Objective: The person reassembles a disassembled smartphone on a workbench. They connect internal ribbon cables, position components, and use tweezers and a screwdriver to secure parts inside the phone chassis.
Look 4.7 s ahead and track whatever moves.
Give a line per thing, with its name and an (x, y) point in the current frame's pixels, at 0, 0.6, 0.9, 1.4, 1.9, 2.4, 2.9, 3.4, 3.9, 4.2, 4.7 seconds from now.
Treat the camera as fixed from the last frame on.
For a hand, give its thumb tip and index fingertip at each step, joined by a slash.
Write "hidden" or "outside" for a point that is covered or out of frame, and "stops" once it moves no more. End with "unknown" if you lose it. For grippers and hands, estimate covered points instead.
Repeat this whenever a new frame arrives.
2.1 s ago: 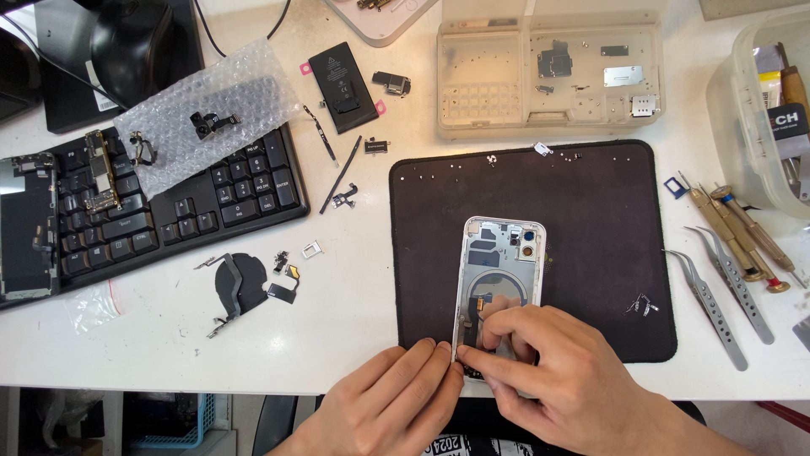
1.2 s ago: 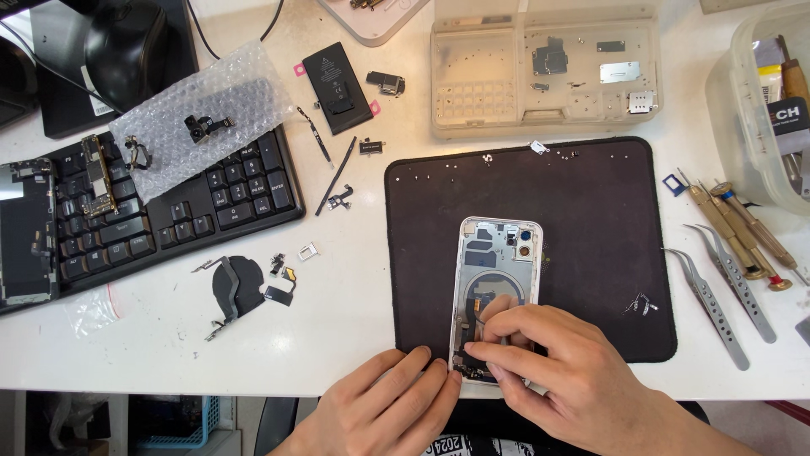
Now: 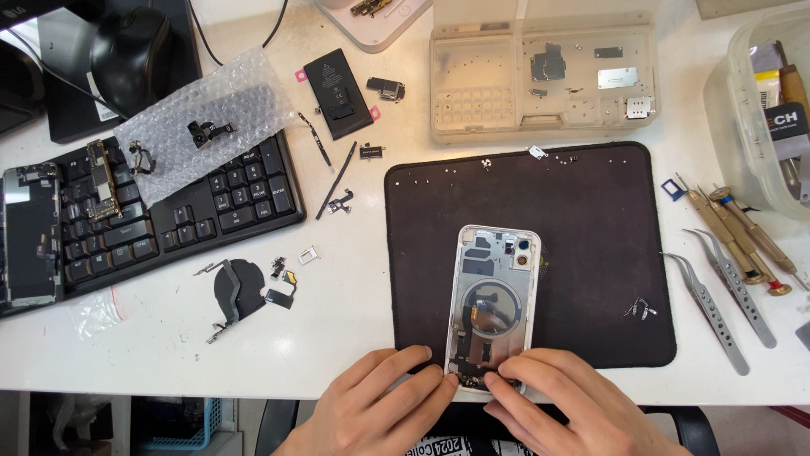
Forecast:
white smartphone chassis: (494, 309) (494, 321) (496, 320) (494, 321) (495, 318) (493, 319) (491, 318) (496, 313) (496, 321) stops
left hand: (438, 404)/(450, 380) (475, 399)/(439, 371) (454, 408)/(447, 374) (445, 412)/(446, 381) (458, 416)/(453, 381) (457, 412)/(462, 384) (457, 408)/(444, 359) (483, 387)/(438, 301) (454, 384)/(438, 281) (453, 385)/(446, 302) (451, 391)/(440, 299)
right hand: (494, 416)/(490, 379) (502, 428)/(494, 402) (504, 419)/(496, 395) (508, 417)/(500, 389) (494, 418)/(488, 383) (492, 414)/(492, 378) (495, 425)/(489, 388) (603, 381)/(603, 364) (650, 325)/(669, 292) (651, 319)/(667, 286) (504, 327)/(509, 304)

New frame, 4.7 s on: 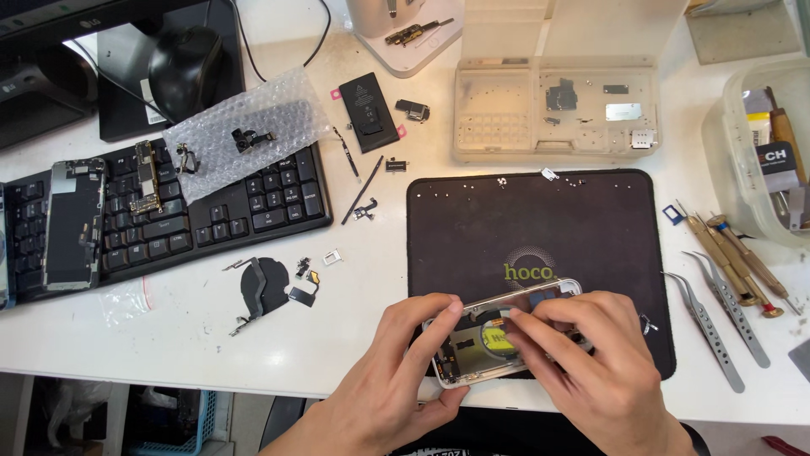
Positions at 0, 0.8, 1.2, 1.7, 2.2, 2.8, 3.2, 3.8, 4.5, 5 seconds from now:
white smartphone chassis: (504, 333) (504, 331) (505, 331) (509, 327) (518, 313) (519, 307) (513, 306) (515, 323) (499, 345) (503, 315)
curved metal tweezers: (707, 332) (707, 332) (707, 332) (707, 332) (737, 326) (807, 430) (775, 360) (723, 345) (612, 311) (585, 289)
left hand: (461, 396)/(459, 304) (455, 392)/(471, 302) (463, 393)/(472, 288) (438, 354)/(468, 274) (563, 369)/(597, 311) (538, 403)/(564, 386) (566, 430)/(557, 362) (520, 382)/(509, 311) (477, 318)/(504, 279) (480, 318)/(500, 285)
right hand: (513, 336)/(520, 313) (490, 372)/(476, 349) (531, 346)/(529, 321) (707, 334)/(713, 310) (693, 327)/(708, 297) (702, 409)/(727, 404) (711, 349)/(736, 327) (726, 315)/(745, 295) (603, 348)/(593, 315) (578, 339)/(552, 305)

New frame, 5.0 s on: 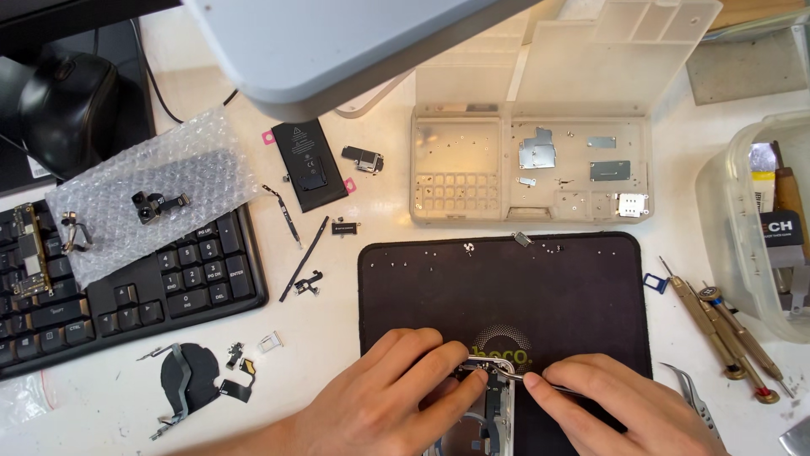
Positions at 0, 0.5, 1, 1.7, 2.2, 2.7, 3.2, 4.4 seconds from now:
white smartphone chassis: (475, 418) (479, 411) (480, 413) (481, 415) (481, 412) (482, 407) (482, 407) outside
left hand: (447, 419)/(472, 378) (457, 414)/(476, 369) (458, 422)/(481, 374) (452, 422)/(474, 370) (466, 411)/(477, 368) (465, 403)/(477, 368) (468, 405)/(480, 371) (447, 427)/(478, 388)
right hand: (561, 414)/(532, 376) (554, 420)/(532, 377) (552, 415)/(531, 380) (549, 411)/(528, 380) (569, 405)/(548, 377) (568, 421)/(541, 384) (565, 421)/(540, 383) (570, 408)/(551, 386)

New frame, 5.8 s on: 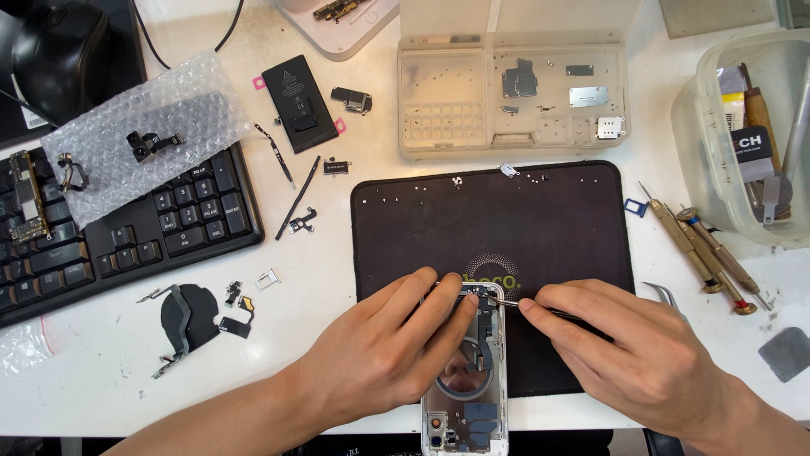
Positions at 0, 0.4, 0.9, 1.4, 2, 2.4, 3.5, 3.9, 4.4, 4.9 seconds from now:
white smartphone chassis: (464, 370) (464, 366) (467, 365) (468, 354) (469, 342) (470, 337) stops
left hand: (445, 348)/(468, 299) (453, 354)/(468, 302) (443, 339)/(466, 296) (447, 342)/(463, 299) (445, 334)/(453, 291) (444, 327)/(454, 288) (456, 323)/(464, 289) stops

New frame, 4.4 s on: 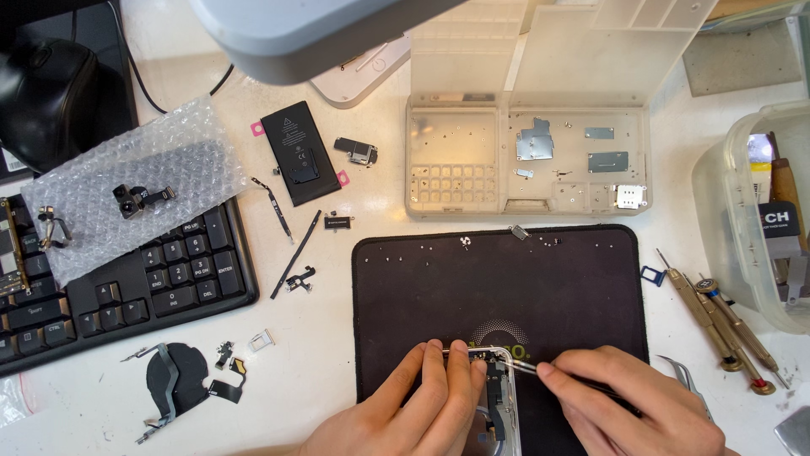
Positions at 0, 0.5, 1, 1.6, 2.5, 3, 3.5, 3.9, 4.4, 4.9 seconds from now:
curved metal tweezers: (580, 381) (571, 386) (571, 385) (571, 383) (571, 382) (571, 381) (573, 381) (561, 381) stops
left hand: (465, 402)/(469, 356) (465, 398)/(470, 357) (460, 395)/(467, 355) (459, 402)/(468, 359) (455, 400)/(469, 360) (455, 396)/(470, 359) (456, 400)/(469, 356) (453, 404)/(468, 356) stops
right hand: (551, 387)/(546, 366) (557, 401)/(538, 369) (565, 406)/(539, 367) (567, 406)/(538, 362) (558, 401)/(535, 366) (555, 399)/(536, 367) (553, 391)/(539, 360) (536, 384)/(530, 362) (547, 393)/(525, 361) (544, 390)/(532, 363)

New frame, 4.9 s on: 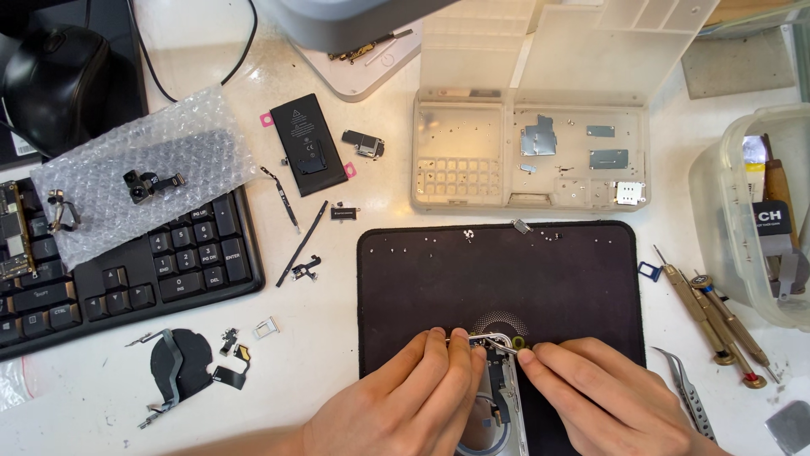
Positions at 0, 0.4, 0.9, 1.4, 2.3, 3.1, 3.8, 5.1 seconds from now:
curved metal tweezers: (563, 371) (564, 372) (561, 368) (562, 369) (581, 424) (562, 414) (557, 412) (558, 408)
left hand: (458, 396)/(470, 349) (460, 395)/(469, 348) (455, 398)/(470, 350) (457, 400)/(470, 349) (452, 398)/(468, 349) (450, 405)/(465, 350) (443, 412)/(462, 352) (454, 405)/(470, 351)
right hand: (545, 380)/(534, 354) (554, 386)/(534, 355) (539, 374)/(530, 349) (543, 374)/(528, 348) (529, 400)/(513, 364) (515, 406)/(507, 351) (515, 407)/(503, 340) (525, 395)/(500, 339)

